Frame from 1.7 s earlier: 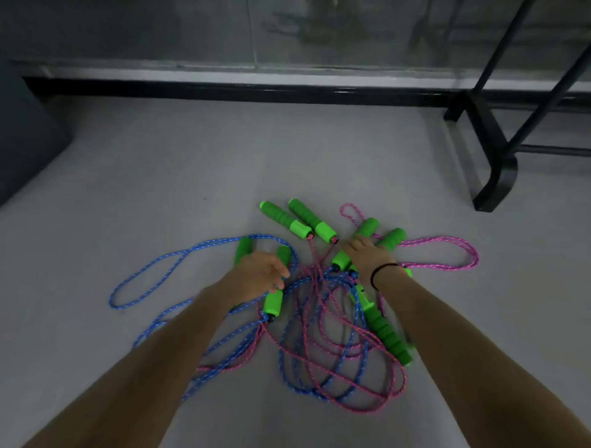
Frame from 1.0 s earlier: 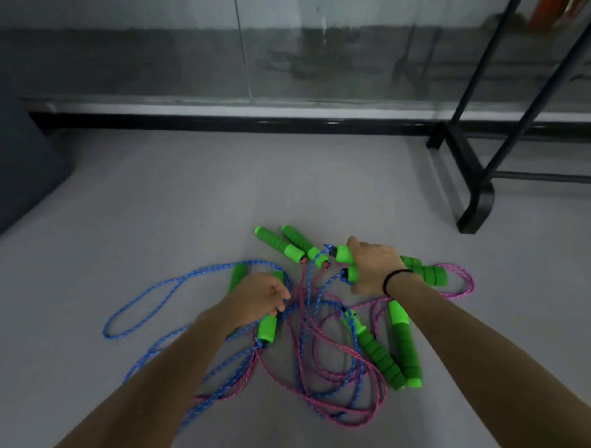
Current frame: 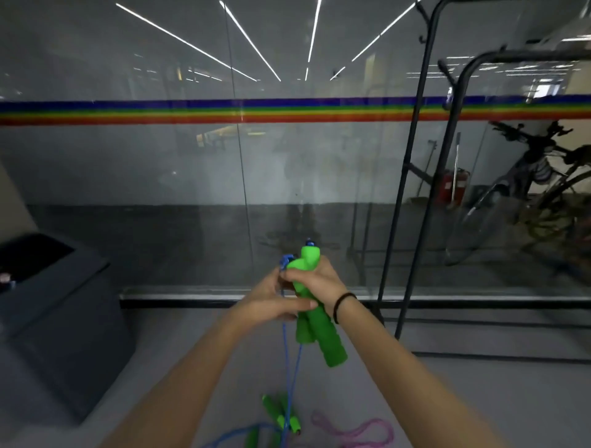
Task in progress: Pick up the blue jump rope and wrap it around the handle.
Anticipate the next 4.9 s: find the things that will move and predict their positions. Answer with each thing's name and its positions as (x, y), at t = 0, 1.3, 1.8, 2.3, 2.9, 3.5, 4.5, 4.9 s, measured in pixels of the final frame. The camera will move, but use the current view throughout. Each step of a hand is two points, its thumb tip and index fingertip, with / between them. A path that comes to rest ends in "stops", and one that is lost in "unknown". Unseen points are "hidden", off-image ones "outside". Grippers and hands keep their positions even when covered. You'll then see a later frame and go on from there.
blue jump rope with green handles: (309, 300) outside (193, 8) (273, 63) outside (256, 26) (254, 6) (263, 50)
left hand: (315, 304)/(309, 273) outside (224, 14)/(227, 12) (277, 116)/(266, 82) outside (272, 80)/(263, 46) (259, 38)/(253, 22) (240, 85)/(254, 58)
right hand: (276, 278)/(290, 271) outside (304, 45)/(307, 88) (253, 1)/(285, 18) (288, 29)/(297, 35) (256, 2)/(276, 25) (276, 62)/(313, 73) (263, 21)/(277, 30)

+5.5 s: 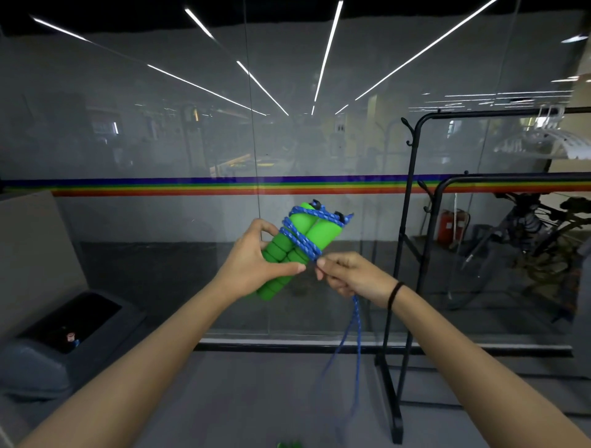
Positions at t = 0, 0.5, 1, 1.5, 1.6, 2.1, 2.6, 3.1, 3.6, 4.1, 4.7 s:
blue jump rope with green handles: (297, 242) (285, 266) (304, 284) (289, 249) (286, 249) (292, 297) (295, 266) (278, 256) (304, 294) (289, 246) (284, 243)
left hand: (304, 269)/(281, 238) (284, 290)/(282, 249) (297, 314)/(312, 274) (294, 271)/(274, 246) (291, 271)/(271, 244) (282, 317)/(290, 274) (290, 294)/(290, 258) (285, 279)/(259, 250) (290, 323)/(293, 279) (293, 265)/(278, 239) (296, 256)/(267, 235)
right hand: (317, 262)/(320, 280) (289, 277)/(296, 270) (291, 253)/(297, 257) (302, 261)/(306, 283) (299, 260)/(302, 284) (286, 289)/(299, 286) (304, 253)/(307, 259) (290, 275)/(303, 288) (304, 259)/(304, 263) (311, 256)/(303, 268) (307, 258)/(306, 263)

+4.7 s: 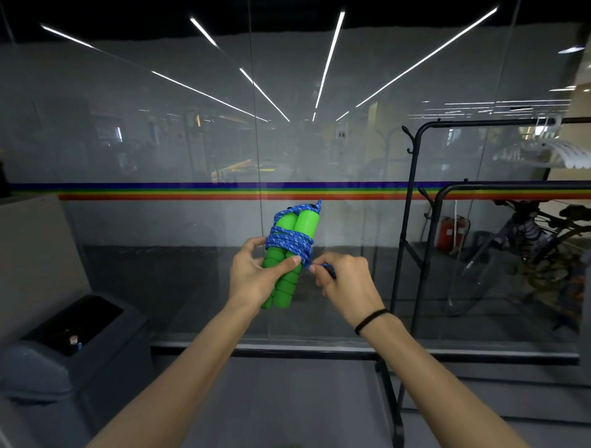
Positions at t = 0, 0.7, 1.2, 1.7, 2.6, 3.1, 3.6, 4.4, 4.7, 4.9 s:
blue jump rope with green handles: (290, 248) (298, 239) (304, 243) (299, 253) (299, 256) (298, 261) (309, 260) (317, 286) (317, 287) (312, 285)
left hand: (302, 260)/(273, 239) (315, 261)/(288, 232) (324, 274)/(297, 240) (314, 289)/(293, 250) (307, 292)/(292, 249) (306, 296)/(293, 255) (318, 294)/(305, 256) (329, 313)/(314, 270) (327, 318)/(313, 273) (317, 314)/(307, 275)
right hand: (313, 262)/(311, 267) (310, 247)/(313, 241) (322, 246)/(326, 243) (310, 264)/(313, 253) (307, 269)/(316, 259) (312, 266)/(322, 262) (328, 261)/(326, 248) (327, 292)/(332, 285) (327, 292)/(340, 293) (333, 279)/(344, 282)

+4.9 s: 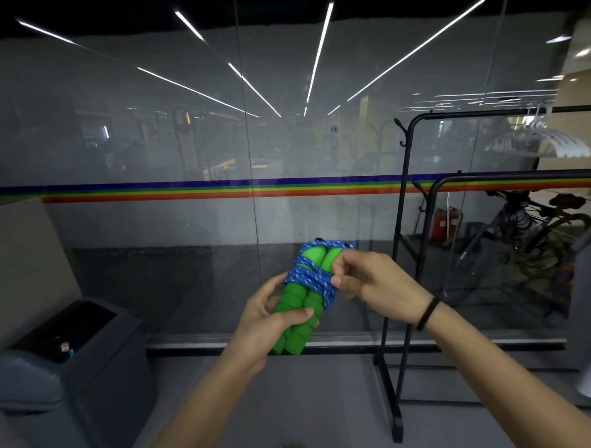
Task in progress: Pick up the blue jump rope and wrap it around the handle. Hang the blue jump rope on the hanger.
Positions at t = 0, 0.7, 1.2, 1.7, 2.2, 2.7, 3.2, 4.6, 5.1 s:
blue jump rope with green handles: (307, 286) (294, 280) (303, 311) (283, 300) (335, 293) (382, 235) (383, 198) (383, 158) (379, 158)
left hand: (313, 316)/(302, 275) (295, 295)/(312, 288) (327, 317)/(322, 324) (302, 308)/(307, 314) (344, 293)/(343, 305) (378, 230)/(374, 222) (382, 186)/(384, 184) (393, 141)/(395, 142) (389, 141)/(393, 143)
right hand: (329, 279)/(341, 283) (338, 246)/(343, 246) (303, 275)/(309, 272) (303, 259)/(308, 256) (329, 255)/(334, 252) (373, 206)/(376, 204) (381, 174)/(383, 173) (397, 136)/(398, 138) (392, 138)/(393, 139)

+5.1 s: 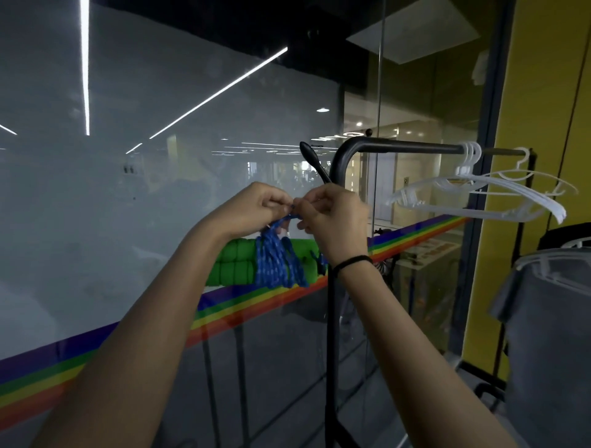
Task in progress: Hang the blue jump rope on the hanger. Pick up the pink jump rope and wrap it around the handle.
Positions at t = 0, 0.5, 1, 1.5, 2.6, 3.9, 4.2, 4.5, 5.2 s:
blue jump rope with green handles: (271, 261) (312, 261) (308, 284) (320, 287) stops
left hand: (288, 207)/(298, 213) (313, 211)/(319, 217) (318, 238)/(317, 235) outside unknown
right hand: (299, 198)/(305, 203) (322, 200)/(325, 204) (334, 218)/(336, 229) outside unknown

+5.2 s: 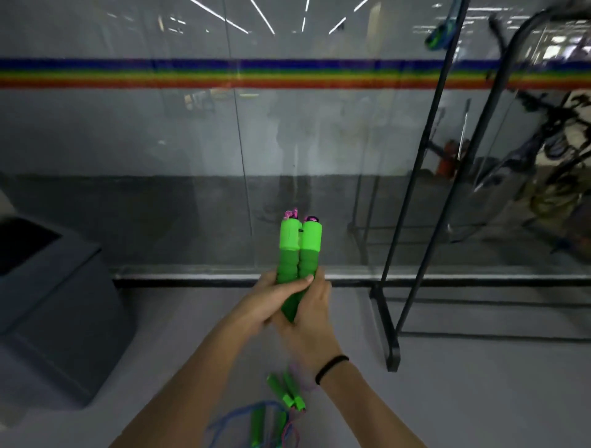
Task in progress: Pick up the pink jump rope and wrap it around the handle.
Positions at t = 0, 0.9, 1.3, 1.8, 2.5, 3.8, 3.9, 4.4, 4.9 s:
pink jump rope with green handles: (298, 259) hidden outside outside outside outside outside outside outside
left hand: (311, 281)/(314, 272) outside (202, 88)/(218, 41) (217, 127)/(235, 103) (240, 69)/(232, 48) (219, 94)/(219, 59) (211, 105)/(223, 70) (249, 115)/(261, 78) (248, 71)/(229, 20)
right hand: (268, 307)/(302, 265) outside (229, 88)/(236, 107) (216, 32)/(259, 48) (257, 53)/(265, 90) (249, 85)/(266, 110) (250, 89)/(262, 107) (272, 58)/(265, 40) (265, 75)/(277, 103)

